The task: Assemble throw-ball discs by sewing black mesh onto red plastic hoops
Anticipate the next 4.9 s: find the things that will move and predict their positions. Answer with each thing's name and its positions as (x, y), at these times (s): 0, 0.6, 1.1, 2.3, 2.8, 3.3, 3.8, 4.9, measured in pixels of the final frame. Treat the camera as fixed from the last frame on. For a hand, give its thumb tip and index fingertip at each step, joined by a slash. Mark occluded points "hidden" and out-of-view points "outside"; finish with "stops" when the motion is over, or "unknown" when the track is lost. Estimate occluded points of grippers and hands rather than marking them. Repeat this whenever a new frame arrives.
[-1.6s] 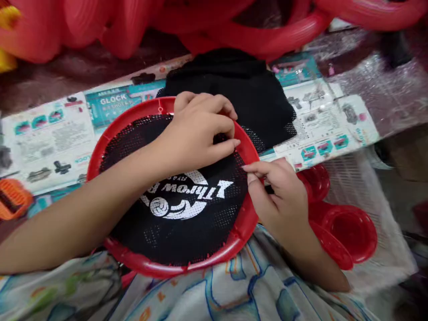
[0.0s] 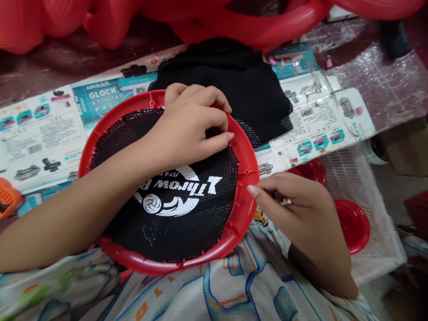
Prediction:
red hoop with black printed mesh: (169, 182) (166, 184) (163, 183) (160, 183) (161, 181) (161, 179) (163, 177) (157, 164)
left hand: (233, 133)/(219, 140) (231, 131)/(221, 139) (227, 128)/(218, 137) (233, 166)/(241, 170) (231, 172)/(235, 176) (241, 179)/(233, 188) (236, 180)/(235, 179) (199, 212)/(190, 182)
right hand: (250, 184)/(251, 198) (224, 216)/(230, 201) (236, 213)/(235, 217) (249, 210)/(241, 209) (249, 206)/(244, 204) (246, 212)/(239, 214) (247, 210)/(239, 211) (215, 212)/(218, 192)

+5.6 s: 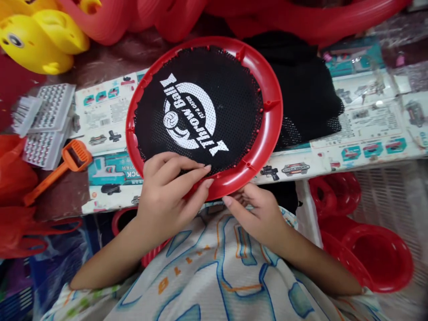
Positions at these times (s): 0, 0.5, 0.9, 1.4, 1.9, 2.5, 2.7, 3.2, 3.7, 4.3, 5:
red hoop with black printed mesh: (204, 119) (196, 118) (193, 119) (190, 114) (191, 110) (192, 110) (189, 109) (186, 109) (187, 109) (190, 115) (196, 124)
left hand: (203, 178)/(212, 170) (208, 175)/(215, 152) (213, 176)/(214, 160) (213, 178)/(215, 182) (216, 177)/(214, 179) (199, 183)/(194, 175) (198, 177)/(197, 178) (195, 178)/(193, 184) (196, 178)/(194, 182) (185, 186)/(179, 180) (192, 195)/(194, 188)
right hand: (227, 199)/(224, 192) (233, 174)/(222, 164) (227, 167)/(221, 166) (231, 171)/(225, 175) (234, 168)/(228, 174) (213, 175)/(206, 171) (214, 175)/(205, 176) (216, 180)/(211, 187) (217, 179)/(211, 185) (226, 180)/(219, 184) (227, 198)/(231, 188)

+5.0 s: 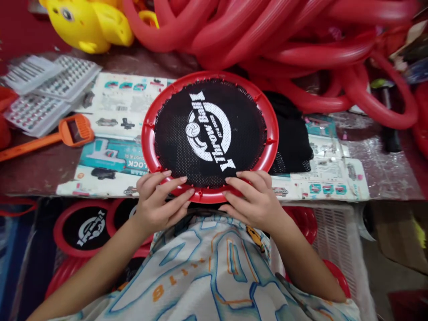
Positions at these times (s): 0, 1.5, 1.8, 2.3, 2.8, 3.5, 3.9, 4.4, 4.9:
red hoop with black printed mesh: (210, 136) (218, 152) (215, 154) (215, 160) (212, 150) (217, 150) (216, 156) (224, 149) (222, 148)
left hand: (186, 197)/(193, 190) (216, 164)/(219, 129) (226, 154)/(223, 114) (235, 197)/(237, 160) (220, 128)/(217, 109) (183, 66)/(175, 55) (199, 44)/(191, 30) unknown
right hand: (221, 205)/(226, 196) (244, 119)/(241, 115) (243, 109)/(237, 110) (245, 107)/(235, 108) (255, 103)/(244, 107) (252, 107)/(244, 108) (252, 114)/(247, 111) (256, 104)/(251, 101) (269, 110)/(279, 129)

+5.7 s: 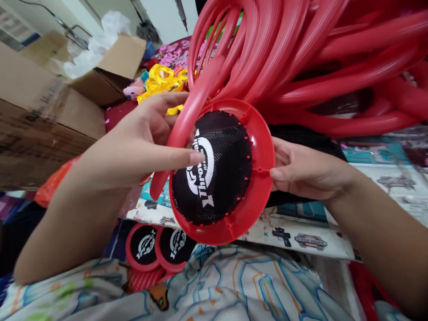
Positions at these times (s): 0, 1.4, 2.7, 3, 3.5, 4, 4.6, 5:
red hoop with black printed mesh: (219, 171) (221, 160) (226, 160) (228, 157) (227, 155) (228, 156) (230, 153) (232, 152)
red ribbed cover ring: (186, 128) hidden hidden hidden hidden hidden (263, 157) (266, 154)
left hand: (205, 155)/(200, 110) (174, 160)/(191, 158) (215, 224)/(223, 182) (211, 227)/(220, 182) (215, 225)/(223, 181) (215, 227)/(223, 182) (218, 232)/(228, 181) (219, 233)/(226, 181)
right hand: (269, 173)/(240, 141) (225, 232)/(228, 159) (226, 240)/(235, 169) (227, 238)/(236, 167) (224, 236)/(232, 172) (227, 238)/(231, 175) (223, 242)/(230, 175) (225, 241)/(232, 179)

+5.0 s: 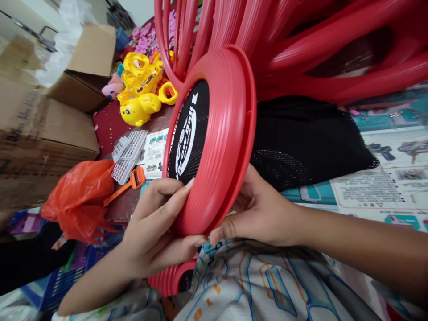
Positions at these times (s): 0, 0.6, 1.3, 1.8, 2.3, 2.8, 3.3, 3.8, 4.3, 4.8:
red hoop with black printed mesh: (209, 141) (212, 132) (206, 131) (212, 133) (210, 130) (196, 133) (182, 141) (190, 145) (216, 146) (205, 158)
red ribbed cover ring: (205, 141) (202, 121) (215, 116) (218, 122) (215, 122) (202, 131) (184, 143) (191, 144) (216, 148) (203, 159)
left hand: (208, 235)/(204, 178) (200, 240)/(189, 184) (203, 234)/(203, 179) unknown
right hand: (207, 251)/(214, 174) (206, 246)/(212, 169) (206, 244)/(206, 171) (207, 249)/(210, 177) (203, 255)/(210, 175) (206, 242)/(215, 161) (206, 184)/(223, 168) (247, 176)/(242, 139) (267, 110)/(287, 65) (270, 107)/(279, 63)

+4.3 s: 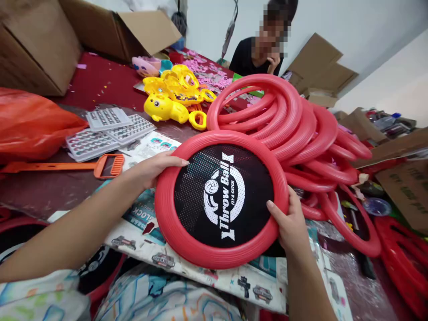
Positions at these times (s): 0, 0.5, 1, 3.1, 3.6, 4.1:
red hoop with black printed mesh: (223, 198) (219, 207) (167, 122) hidden hidden hidden
red ribbed cover ring: (222, 199) (217, 207) (151, 112) hidden hidden hidden
left hand: (191, 164)/(196, 159) (188, 154)/(195, 158) unknown
right hand: (266, 200)/(279, 182) (269, 202)/(279, 181) (251, 115)/(275, 83) unknown

